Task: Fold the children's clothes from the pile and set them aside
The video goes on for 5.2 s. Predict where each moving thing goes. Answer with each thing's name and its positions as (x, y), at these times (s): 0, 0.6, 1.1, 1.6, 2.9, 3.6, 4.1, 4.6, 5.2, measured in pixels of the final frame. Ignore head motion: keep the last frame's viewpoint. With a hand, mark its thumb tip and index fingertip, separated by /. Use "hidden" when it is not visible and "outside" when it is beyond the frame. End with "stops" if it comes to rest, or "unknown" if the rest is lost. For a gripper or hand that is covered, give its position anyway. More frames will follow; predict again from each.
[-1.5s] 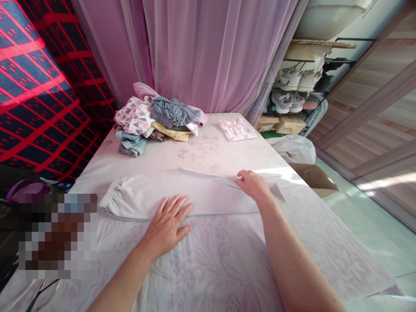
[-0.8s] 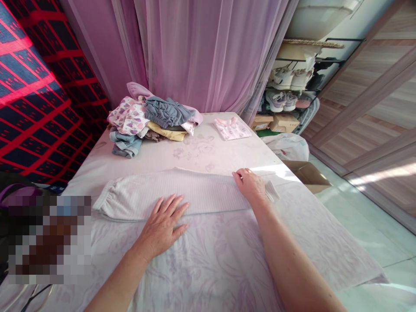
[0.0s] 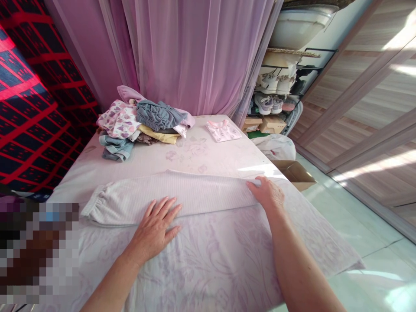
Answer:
white ribbed children's pants: (179, 194) (179, 194) (179, 194) (188, 195) (164, 195) (166, 198) (166, 199) (164, 198) (154, 199)
left hand: (179, 227)/(181, 206) (178, 227)/(182, 206) (178, 226)/(181, 206) (203, 190)/(198, 176) (173, 175)/(185, 179) (170, 192)/(162, 178) (168, 192)/(165, 188) (165, 191)/(162, 197) (189, 197)/(188, 184)
right hand: (249, 182)/(255, 180) (254, 184)/(260, 187) (253, 186)/(259, 180) (254, 186)/(259, 179) (188, 186)/(191, 170) (214, 185)/(219, 179) (210, 189)/(214, 180) (209, 188)/(212, 182) (206, 191)/(211, 179)

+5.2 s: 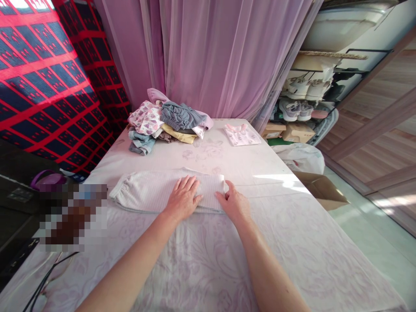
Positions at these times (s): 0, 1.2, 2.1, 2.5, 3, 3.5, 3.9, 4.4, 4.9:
left hand: (200, 195)/(201, 182) (202, 197)/(198, 182) (204, 198)/(199, 182) (204, 206)/(207, 194) (202, 196)/(206, 196) (204, 202)/(207, 197) (207, 191)/(210, 186) (207, 193)/(208, 179) (195, 189)/(192, 175)
right hand: (218, 191)/(224, 181) (208, 179)/(209, 180) (217, 177)/(217, 177) (217, 209)/(217, 201) (219, 205)/(218, 198) (226, 210)/(218, 199) (222, 199)/(216, 187) (211, 194)/(211, 181) (213, 195)/(213, 183)

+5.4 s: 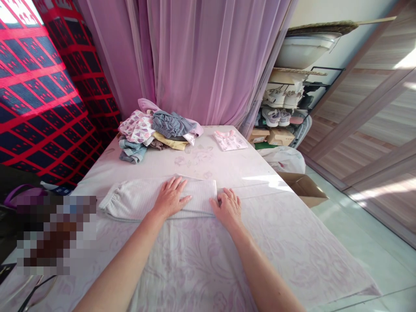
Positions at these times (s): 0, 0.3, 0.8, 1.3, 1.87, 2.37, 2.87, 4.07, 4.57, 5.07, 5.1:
white ribbed children's pants: (159, 198) (161, 198) (161, 198) (157, 198) (190, 198) (170, 193) (168, 199) stops
left hand: (189, 196)/(186, 181) (189, 197)/(187, 182) (207, 189)/(200, 192) (191, 186)/(192, 191) (218, 185)/(221, 187) (154, 186)/(156, 185) (151, 196)/(144, 182) (164, 193)/(161, 182) (164, 191)/(161, 180) (160, 221)/(164, 199) (159, 223)/(164, 199)
right hand: (212, 199)/(216, 203) (209, 199)/(213, 192) (207, 202)/(206, 195) (213, 194)/(207, 193) (231, 185)/(222, 187) (223, 189)/(217, 189) (192, 197)/(188, 189) (179, 193)/(185, 182) (203, 215)/(187, 206) (197, 217)/(186, 213) (197, 217)/(186, 212)

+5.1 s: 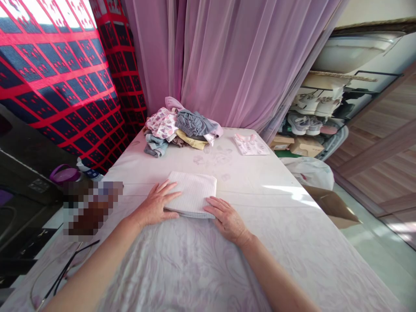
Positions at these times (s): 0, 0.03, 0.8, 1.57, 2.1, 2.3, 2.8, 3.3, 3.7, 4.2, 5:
white ribbed children's pants: (190, 194) (190, 194) (198, 196) stops
left hand: (178, 214)/(183, 194) (177, 216)/(182, 194) (181, 177)/(177, 177) (199, 192)/(201, 181) (212, 217)/(215, 211) (214, 216)/(216, 213) (210, 212)/(214, 212) (208, 217)/(213, 213) (208, 216)/(210, 216) (209, 217)/(218, 222) (207, 218)/(216, 225)
right hand: (213, 217)/(203, 210) (214, 217)/(203, 210) (228, 178)/(224, 184) (209, 189)/(205, 182) (229, 218)/(227, 219) (227, 222)/(225, 215) (222, 225)/(218, 225) (225, 228)/(218, 223) (234, 227)/(228, 229) (232, 229)/(223, 226) (229, 223)/(225, 219)

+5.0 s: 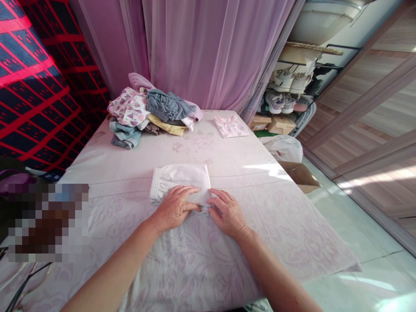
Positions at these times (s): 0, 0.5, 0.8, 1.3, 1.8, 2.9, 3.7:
white ribbed children's pants: (182, 185) (182, 185) (182, 185) (182, 185) (179, 185) (191, 179) (199, 156)
left hand: (190, 207)/(200, 212) (182, 190)/(188, 183) (177, 189)/(180, 177) (167, 182)/(163, 168) (164, 173)/(162, 179) (180, 172)/(187, 149) (170, 148)/(168, 146)
right hand: (212, 208)/(208, 204) (207, 194)/(201, 184) (183, 192)/(181, 178) (197, 195)/(194, 183) (203, 191)/(201, 180) (197, 166)/(198, 163) (208, 139)/(208, 139)

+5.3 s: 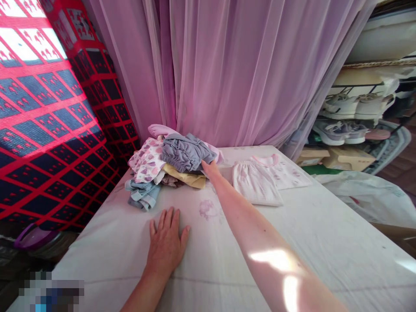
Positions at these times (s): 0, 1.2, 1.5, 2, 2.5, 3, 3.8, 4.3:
white ribbed children's pants: (255, 183) (251, 181) (240, 169) (242, 173) stops
right hand: (200, 159)/(206, 156) (255, 175)/(260, 174) (248, 158)/(250, 154) (251, 171)/(247, 159) (238, 192)/(225, 180) (239, 191)/(229, 184) (229, 182)/(232, 174) (232, 226)/(232, 209)

